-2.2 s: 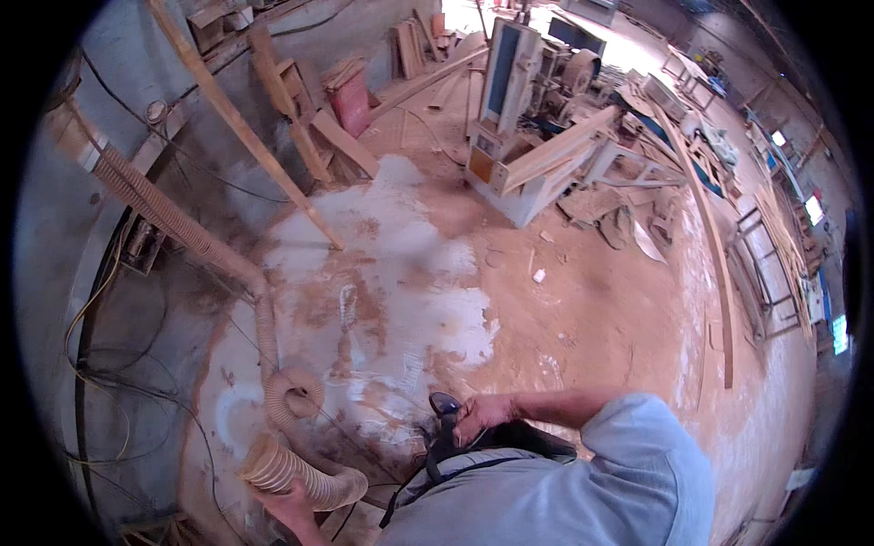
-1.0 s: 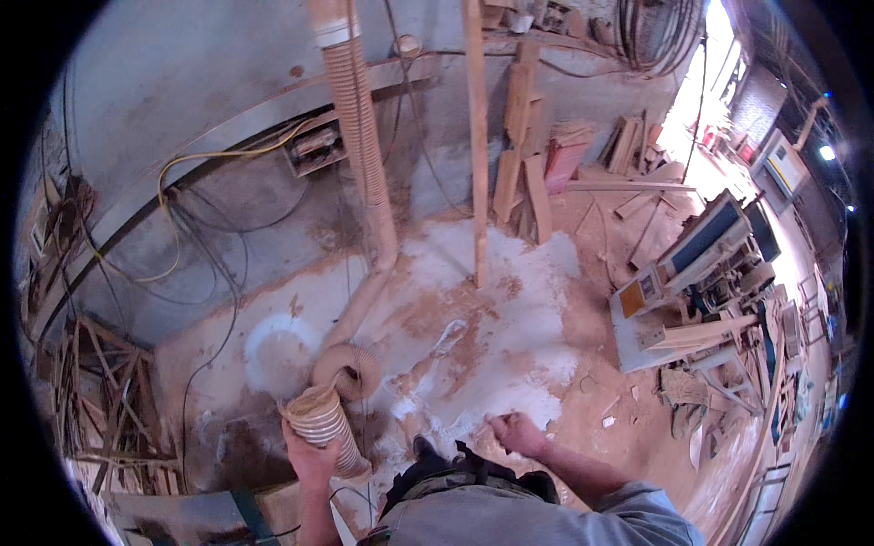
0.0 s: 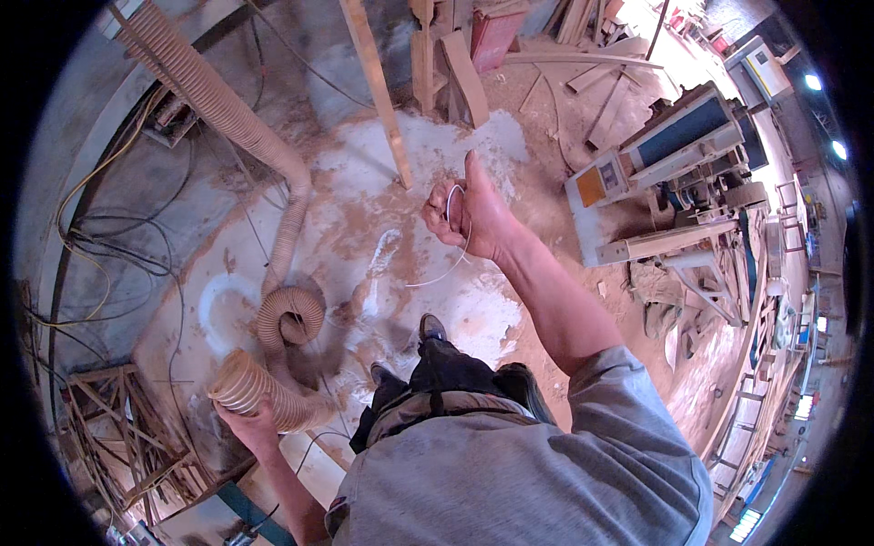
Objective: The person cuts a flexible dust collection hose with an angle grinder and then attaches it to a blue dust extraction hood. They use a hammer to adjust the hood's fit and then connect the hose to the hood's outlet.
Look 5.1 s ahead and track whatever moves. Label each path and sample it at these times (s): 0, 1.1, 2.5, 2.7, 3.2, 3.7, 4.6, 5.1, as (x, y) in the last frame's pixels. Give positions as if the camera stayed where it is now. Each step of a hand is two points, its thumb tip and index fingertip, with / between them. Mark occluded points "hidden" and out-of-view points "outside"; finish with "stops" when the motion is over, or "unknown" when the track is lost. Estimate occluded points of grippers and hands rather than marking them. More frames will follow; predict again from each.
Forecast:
flexible ribbed dust hose: (253, 390) (240, 365) (243, 344) (247, 341) (256, 325) (246, 291) (257, 271) (263, 300)
curved piece of white wire: (462, 246) (353, 239) (393, 305) (417, 331) (444, 218) (464, 136) (508, 192) hidden
left hand: (262, 398)/(214, 394) (250, 375)/(206, 371) (270, 356)/(217, 346) (275, 357)/(224, 345) (276, 349)/(228, 339) (263, 300)/(214, 298) (280, 275)/(229, 284) (274, 302)/(227, 315)
right hand: (474, 149)/(443, 202) (405, 125)/(398, 186) (381, 278)/(389, 301) (401, 268)/(404, 296) (462, 208)/(459, 243) (473, 126)/(460, 140) (502, 176)/(501, 190) outside

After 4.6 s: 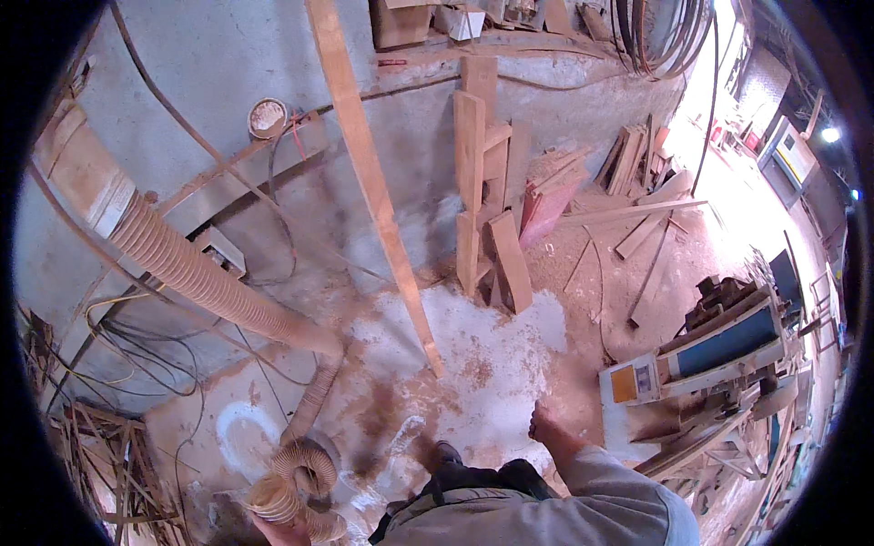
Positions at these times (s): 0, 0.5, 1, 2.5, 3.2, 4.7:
flexible ribbed dust hose: (277, 500) (282, 514) (275, 541) outside outside outside
left hand: (297, 512)/(252, 499) (291, 522)/(249, 514) (298, 545)/(253, 545) outside outside outside
right hand: (530, 400)/(526, 412) (598, 131)/(605, 154) (394, 441)/(390, 424) outside outside outside

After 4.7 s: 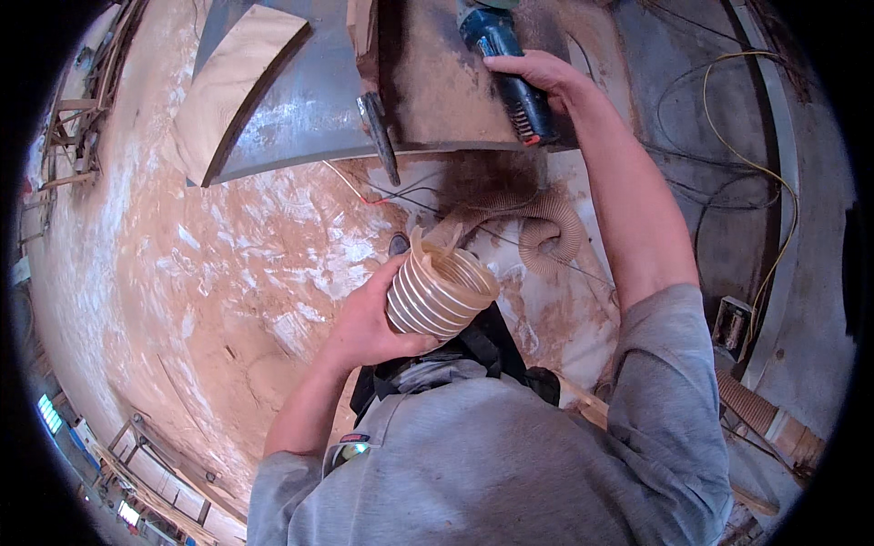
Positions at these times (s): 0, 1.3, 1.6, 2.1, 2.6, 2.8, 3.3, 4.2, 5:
flexible ribbed dust hose: (437, 293) (632, 208) (565, 155) (578, 124) (588, 128) (590, 131) (590, 133) (588, 125) (584, 118)
blue angle grinder: (508, 75) (704, 334) (692, 326) (681, 263) (682, 215) (681, 204) (682, 202) (647, 153) (634, 155)
left hand: (435, 340)/(413, 255) (616, 229)/(635, 164) (564, 180)/(550, 119) (593, 155)/(547, 117) (591, 159)/(548, 107) (598, 162)/(555, 117) (593, 159)/(552, 118) (601, 156)/(556, 123) (591, 140)/(557, 133)
right hand: (485, 65)/(495, 77) (722, 340)/(707, 320) (713, 331)/(692, 310) (709, 266)/(674, 242) (720, 210)/(685, 181) (714, 197)/(673, 174) (713, 187)/(675, 168) (685, 119)/(633, 119) (654, 109)/(623, 122)

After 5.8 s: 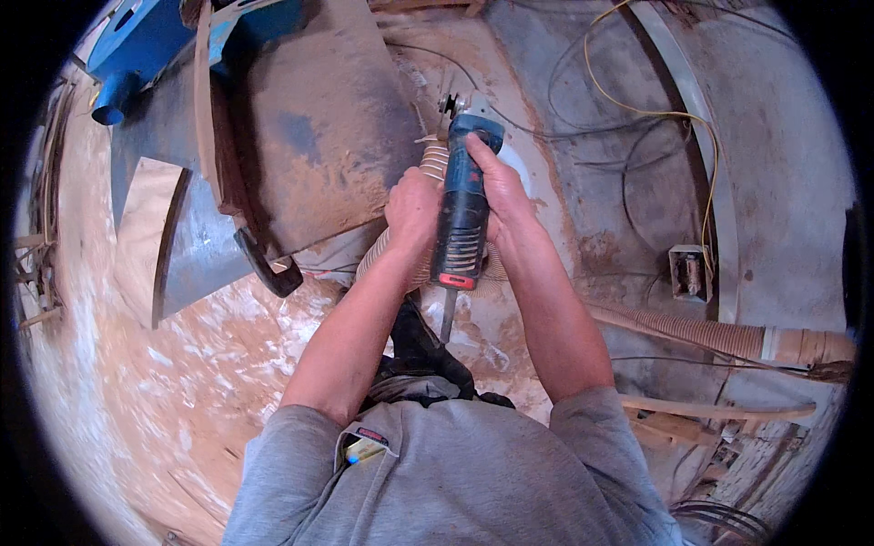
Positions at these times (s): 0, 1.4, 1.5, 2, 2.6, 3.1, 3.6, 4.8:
flexible ribbed dust hose: (433, 164) (420, 160) (398, 290) (398, 291) (399, 291) (399, 291) (404, 289) (412, 190)
left hand: (444, 185)/(420, 185) (442, 185)/(424, 188) (445, 180)/(432, 182) (447, 181)/(437, 190) (439, 173)/(443, 170) (443, 175)/(443, 170) (440, 171)/(447, 173) (447, 177)/(448, 180)
right hand: (469, 138)/(455, 161) (454, 135)/(440, 155) (454, 136)/(441, 156) (456, 134)/(443, 157) (452, 135)/(439, 155) (451, 135)/(439, 158) (452, 138)/(437, 156) (455, 138)/(443, 161)

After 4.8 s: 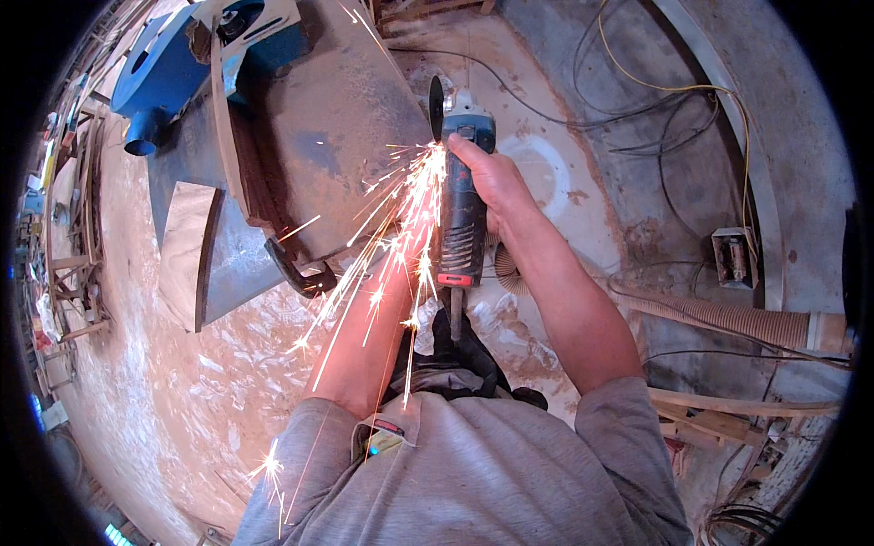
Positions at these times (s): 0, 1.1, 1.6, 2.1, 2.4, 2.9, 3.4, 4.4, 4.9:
flexible ribbed dust hose: (427, 191) (461, 171) (433, 249) (357, 285) (386, 330) (400, 342) (397, 334) (415, 328) (416, 327)
blue angle grinder: (463, 198) (526, 172) (571, 204) (497, 191) (424, 169) (384, 164) (390, 160) (386, 166) (386, 166)
left hand: (459, 175)/(463, 177) (472, 192)/(429, 185) (441, 283)/(399, 238) (371, 310)/(328, 268) (392, 372)/(349, 318) (398, 379)/(371, 318) (395, 372)/(375, 312) (403, 365)/(391, 299) (404, 367)/(395, 300)
right hand: (454, 135)/(447, 160) (550, 106)/(516, 132) (588, 164)/(559, 187) (488, 163)/(486, 183) (404, 153)/(411, 161) (360, 151)/(376, 157) (373, 148)/(397, 138) (409, 281)/(386, 286) (417, 279)/(409, 274)

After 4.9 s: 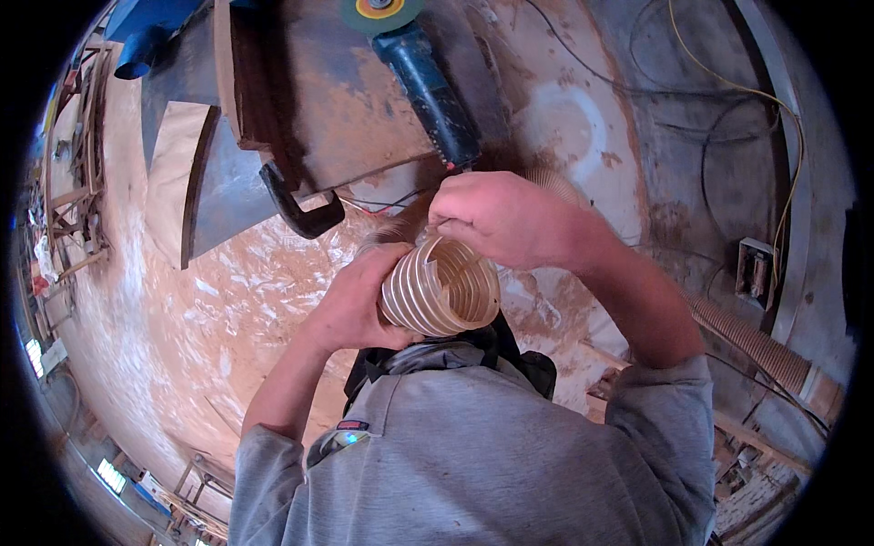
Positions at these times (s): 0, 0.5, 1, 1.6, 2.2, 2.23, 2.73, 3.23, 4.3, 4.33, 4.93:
flexible ribbed dust hose: (437, 289) (434, 303) (447, 300) (448, 308) (432, 289) (433, 289) (424, 301) (427, 296) (450, 292) stops
left hand: (415, 332)/(414, 251) (409, 340)/(412, 264) (418, 337)/(429, 259) (427, 340)/(436, 266) (405, 333)/(407, 249) (406, 333)/(408, 250) (408, 336)/(413, 254) (423, 335)/(419, 253) (463, 319)/(446, 253) (462, 319)/(446, 253) (454, 311)/(443, 254)
right hand: (448, 233)/(438, 225) (498, 205)/(488, 199) (529, 264)/(515, 237) (478, 285)/(473, 275) (602, 274)/(602, 261) (591, 266)/(590, 250) (466, 320)/(458, 308) (467, 298)/(465, 289) (469, 308)/(467, 305) (469, 310)/(467, 307) (463, 294)/(462, 294)

